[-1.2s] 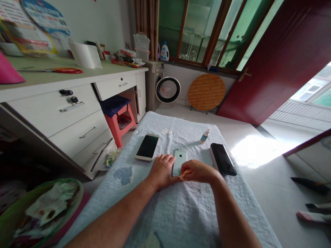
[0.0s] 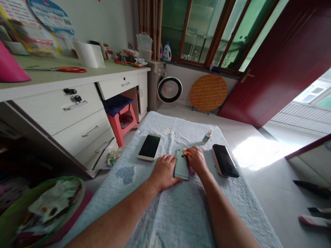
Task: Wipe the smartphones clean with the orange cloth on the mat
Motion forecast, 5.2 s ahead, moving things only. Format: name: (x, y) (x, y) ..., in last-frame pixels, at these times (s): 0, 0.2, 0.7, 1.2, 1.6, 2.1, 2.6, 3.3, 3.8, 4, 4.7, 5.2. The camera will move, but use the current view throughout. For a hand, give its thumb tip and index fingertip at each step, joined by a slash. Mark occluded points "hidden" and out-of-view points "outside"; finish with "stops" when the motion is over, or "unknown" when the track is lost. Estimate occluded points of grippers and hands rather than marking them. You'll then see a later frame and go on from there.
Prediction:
orange cloth: (186, 152) (179, 151) (175, 158) (175, 165) (176, 151) (175, 168) (181, 175) (179, 172) (188, 180) (187, 180) (181, 179) (194, 180)
left hand: (183, 181)/(178, 164) (183, 181)/(179, 164) (182, 180)/(176, 153) (181, 180)/(174, 148) (182, 180)/(174, 149) (180, 181)/(178, 153) (180, 181)/(180, 161) (179, 180)/(180, 161) (177, 172)/(181, 162) stops
right hand: (188, 153)/(184, 153) (183, 152)/(178, 153) (176, 158)/(173, 161) (175, 164)/(173, 167) (177, 152)/(175, 153) (176, 167)/(173, 171) (183, 174)/(177, 176) (181, 171)/(176, 174) (191, 182)/(187, 180) (188, 181)/(184, 180) (181, 180)/(179, 179) (194, 181)/(192, 181)

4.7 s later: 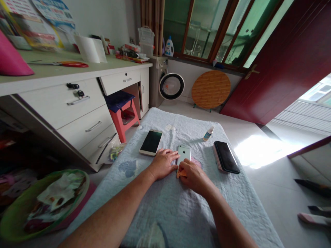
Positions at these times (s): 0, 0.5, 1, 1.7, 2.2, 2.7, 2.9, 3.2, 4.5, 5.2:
orange cloth: (182, 174) (195, 175) (182, 174) (197, 177) (185, 165) (189, 158) (191, 169) (184, 166) (202, 152) (205, 153)
left hand: (179, 166)/(181, 157) (178, 167)/(181, 157) (180, 166)/(182, 157) (178, 167)/(181, 157) (179, 168)/(182, 157) (179, 177)/(182, 156) (180, 176)/(182, 157) (181, 175)/(181, 157) (183, 172)/(182, 155) (184, 176)/(182, 155)
right hand: (182, 175)/(180, 174) (195, 176)/(193, 176) (181, 176)/(179, 174) (199, 177)/(197, 180) (187, 166)/(183, 168) (190, 159)/(186, 159) (192, 171)/(186, 172) (182, 168)/(178, 171) (199, 158)/(198, 156) (201, 157)/(201, 152)

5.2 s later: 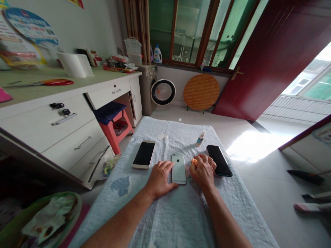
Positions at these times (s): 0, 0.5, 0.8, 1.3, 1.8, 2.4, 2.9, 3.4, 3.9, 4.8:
orange cloth: (195, 163) (201, 168) (201, 168) (201, 168) (201, 168) (201, 168) (201, 168) (201, 168) (201, 168) (196, 163)
silver iPhone with black front: (178, 169) (177, 168) (177, 168) (175, 163) (178, 161) (203, 153) (217, 158) (216, 157) (216, 157) (220, 160)
left hand: (179, 186)/(176, 164) (180, 185)/(175, 165) (180, 184)/(177, 166) (179, 182)/(179, 167) (179, 182)/(177, 159) (181, 181)/(179, 160) (179, 178)/(178, 162) (179, 177)/(178, 162) (178, 176)/(178, 163) (152, 158)/(143, 146)
right hand: (195, 164)/(194, 159) (182, 169)/(182, 169) (184, 169)/(183, 164) (177, 167)/(177, 160) (176, 169)/(177, 159) (200, 160)/(204, 147) (216, 161)/(221, 152) (215, 161)/(219, 152) (214, 160)/(219, 152) (195, 163)/(193, 162)

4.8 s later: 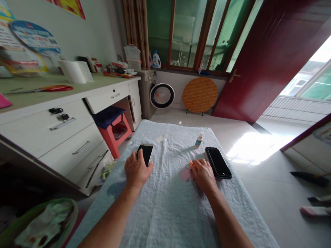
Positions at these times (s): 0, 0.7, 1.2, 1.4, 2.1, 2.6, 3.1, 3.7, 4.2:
orange cloth: (193, 165) (192, 166) (190, 167) (190, 167) (186, 173) (185, 171) (185, 170) (183, 166) (179, 171)
large pale gold smartphone: (144, 157) (144, 156) (153, 153) (167, 163) (167, 165) (168, 167) (169, 169) (179, 174) (179, 174)
left hand: (149, 161)/(141, 150) (147, 161)/(137, 150) (154, 162)/(147, 147) (166, 172)/(162, 155) (168, 173)/(162, 158) (169, 175)/(164, 160) (176, 181)/(166, 162) (182, 197)/(176, 171) (182, 195)/(177, 170)
right hand: (193, 166)/(192, 164) (191, 167)/(191, 164) (191, 168)/(190, 163) (191, 169)/(189, 168) (191, 170)/(186, 170) (189, 168)/(186, 171) (185, 171)/(186, 170) (185, 165)/(184, 163) (184, 173)/(177, 174)

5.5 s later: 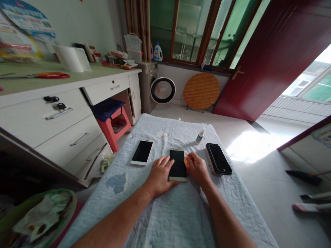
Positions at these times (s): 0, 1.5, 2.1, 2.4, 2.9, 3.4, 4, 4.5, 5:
orange cloth: (187, 162) (183, 160) (183, 180) (184, 168) (174, 177) (185, 180) (185, 158) (177, 150) (183, 151)
right hand: (188, 158)/(186, 160) (182, 160)/(180, 160) (182, 182)/(178, 187) (184, 169)/(181, 172) (174, 177)/(171, 182) (186, 181)/(180, 185) (185, 159)/(182, 160) (178, 150)/(175, 151) (183, 150)/(180, 152)

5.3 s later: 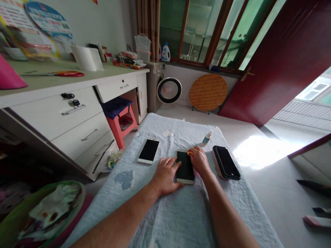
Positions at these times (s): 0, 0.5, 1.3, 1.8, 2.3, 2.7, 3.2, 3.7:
orange cloth: (190, 153) (190, 173) (188, 153) (183, 173) (183, 158) (180, 152) (181, 179) (180, 155)
left hand: (184, 186)/(182, 163) (184, 185)/(181, 162) (184, 186)/(181, 162) (184, 185)/(180, 161) (186, 187)/(183, 162) (186, 187)/(181, 158) (183, 185)/(179, 157) (186, 186)/(183, 161)
right hand: (191, 153)/(187, 154) (192, 175)/(187, 178) (189, 154)/(185, 154) (184, 174)/(178, 177) (185, 159)/(181, 163) (182, 152)/(178, 154) (182, 180)/(177, 185) (182, 154)/(179, 157)

